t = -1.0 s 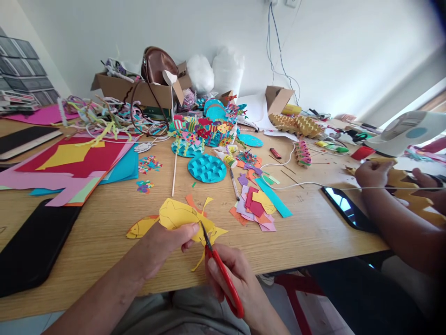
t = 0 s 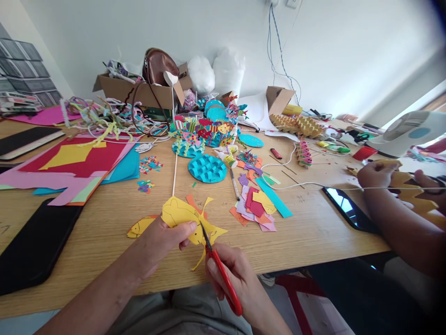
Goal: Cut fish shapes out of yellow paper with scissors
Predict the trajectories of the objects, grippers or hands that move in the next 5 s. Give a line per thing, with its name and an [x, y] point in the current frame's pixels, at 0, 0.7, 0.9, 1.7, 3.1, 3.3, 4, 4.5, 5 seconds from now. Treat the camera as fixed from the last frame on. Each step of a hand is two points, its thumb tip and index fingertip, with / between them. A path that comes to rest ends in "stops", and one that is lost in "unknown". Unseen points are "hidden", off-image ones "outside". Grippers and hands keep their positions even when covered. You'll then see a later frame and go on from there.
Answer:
red-handled scissors: [217, 263] [218, 265] [218, 265] [218, 266] [229, 269] stops
yellow paper with fish outline: [184, 217] [186, 218] [187, 218] [187, 220] [199, 225] [200, 226] [205, 228] stops
left hand: [197, 223]/[192, 231] [199, 224]/[195, 233] [200, 224]/[194, 232] [197, 221]/[194, 226] [208, 224]/[201, 236] [210, 224]/[204, 233] [216, 228]/[207, 240] stops
right hand: [204, 254]/[218, 282] [205, 258]/[222, 283] [205, 258]/[222, 283] [204, 260]/[221, 285] [218, 254]/[213, 279] [219, 253]/[214, 281] [220, 255]/[212, 279] stops

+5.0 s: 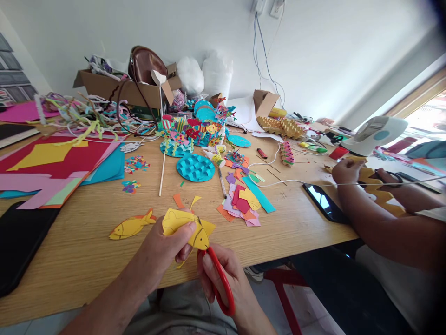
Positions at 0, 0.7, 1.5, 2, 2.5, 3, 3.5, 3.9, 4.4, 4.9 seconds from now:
red-handled scissors: [213, 264] [213, 265] [211, 266] [211, 266] [210, 267] [211, 268] [212, 269] [212, 266] [214, 244] [211, 248]
yellow paper with fish outline: [187, 225] [183, 226] [182, 230] [181, 229] [179, 230] [180, 231] [180, 232] [180, 230] [189, 205] [190, 198]
left hand: [198, 224]/[189, 238] [195, 224]/[191, 234] [194, 228]/[188, 237] [193, 229]/[186, 239] [191, 232]/[186, 239] [191, 235]/[187, 241] [191, 235]/[187, 241] [192, 234]/[189, 236] [199, 213]/[194, 221] [190, 206]/[184, 216]
right hand: [203, 252]/[200, 278] [202, 252]/[207, 283] [201, 256]/[207, 288] [200, 256]/[210, 289] [196, 259]/[209, 289] [197, 260]/[209, 290] [201, 259]/[212, 292] [198, 257]/[213, 287] [202, 231]/[204, 257] [198, 235]/[204, 262]

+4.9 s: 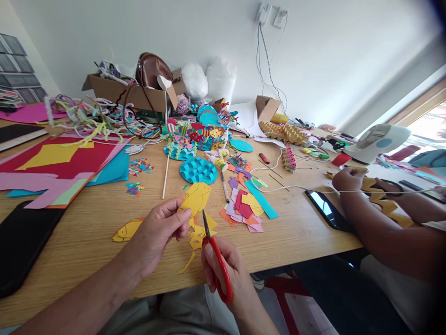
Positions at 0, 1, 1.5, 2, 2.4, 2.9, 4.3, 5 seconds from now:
red-handled scissors: [215, 253] [204, 264] [211, 270] [212, 268] [212, 268] [212, 269] [214, 271] [218, 267]
yellow paper with fish outline: [194, 202] [187, 207] [190, 213] [191, 214] [192, 214] [193, 217] [197, 221] [196, 212]
left hand: [195, 210]/[189, 220] [187, 216]/[181, 227] [191, 224]/[194, 230] [192, 224]/[194, 229] [193, 223]/[194, 229] [193, 226]/[194, 230] [195, 229]/[194, 235] [195, 221]/[197, 216]
right hand: [203, 240]/[207, 267] [190, 253]/[202, 285] [194, 262]/[210, 291] [195, 258]/[211, 288] [196, 258]/[212, 288] [195, 260]/[215, 288] [196, 265]/[217, 288] [203, 257]/[217, 287]

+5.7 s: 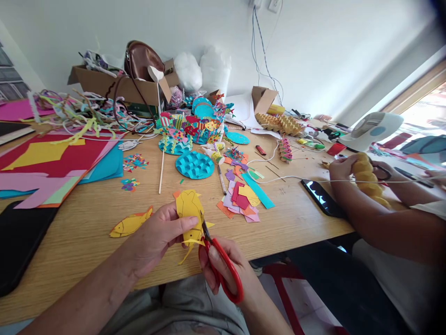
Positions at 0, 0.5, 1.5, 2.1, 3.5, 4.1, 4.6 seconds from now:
yellow paper with fish outline: [190, 216] [190, 216] [192, 218] [192, 219] [192, 222] [192, 223] [195, 226]
left hand: [201, 218]/[199, 221] [202, 217]/[198, 225] [204, 217]/[201, 223] [204, 219]/[200, 225] [202, 216]/[195, 224] [202, 218]/[195, 227] [205, 221]/[199, 230]
right hand: [207, 244]/[201, 268] [206, 245]/[201, 269] [207, 246]/[211, 273] [208, 248]/[210, 275] [206, 246]/[210, 273] [207, 248]/[212, 276] [209, 248]/[214, 278]

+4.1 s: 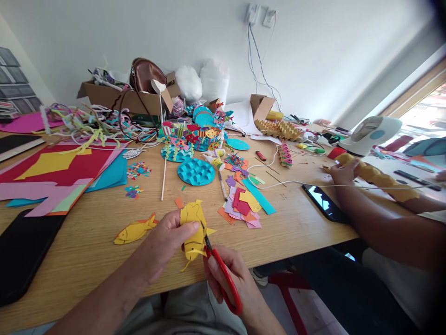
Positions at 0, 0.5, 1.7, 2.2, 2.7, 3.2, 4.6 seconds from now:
yellow paper with fish outline: [193, 229] [196, 232] [193, 238] [192, 238] [192, 238] [192, 239] [199, 241]

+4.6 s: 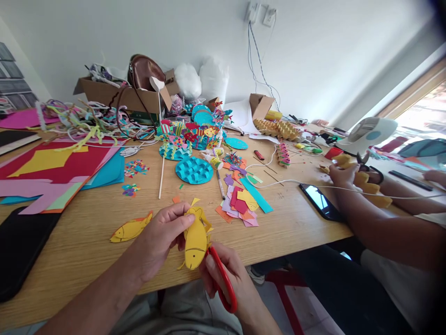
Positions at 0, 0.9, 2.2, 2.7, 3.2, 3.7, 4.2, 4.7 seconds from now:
red-handled scissors: [216, 264] [223, 280] [221, 277] [223, 279] [228, 284] [228, 287] [225, 283] [216, 272]
yellow paper with fish outline: [196, 238] [209, 242] [215, 243] [214, 245] [209, 249] [207, 256] [202, 260] [190, 267]
left hand: [201, 217]/[195, 226] [206, 227]/[201, 235] [208, 228]/[203, 239] [209, 231]/[203, 239] [203, 227]/[198, 240] [203, 232]/[195, 243] [203, 234]/[194, 245] [196, 240]/[187, 249]
right hand: [205, 251]/[209, 280] [207, 254]/[205, 283] [207, 255]/[206, 285] [204, 254]/[209, 282] [208, 255]/[207, 281] [203, 255]/[212, 291] [205, 254]/[212, 286] [201, 261]/[217, 295]

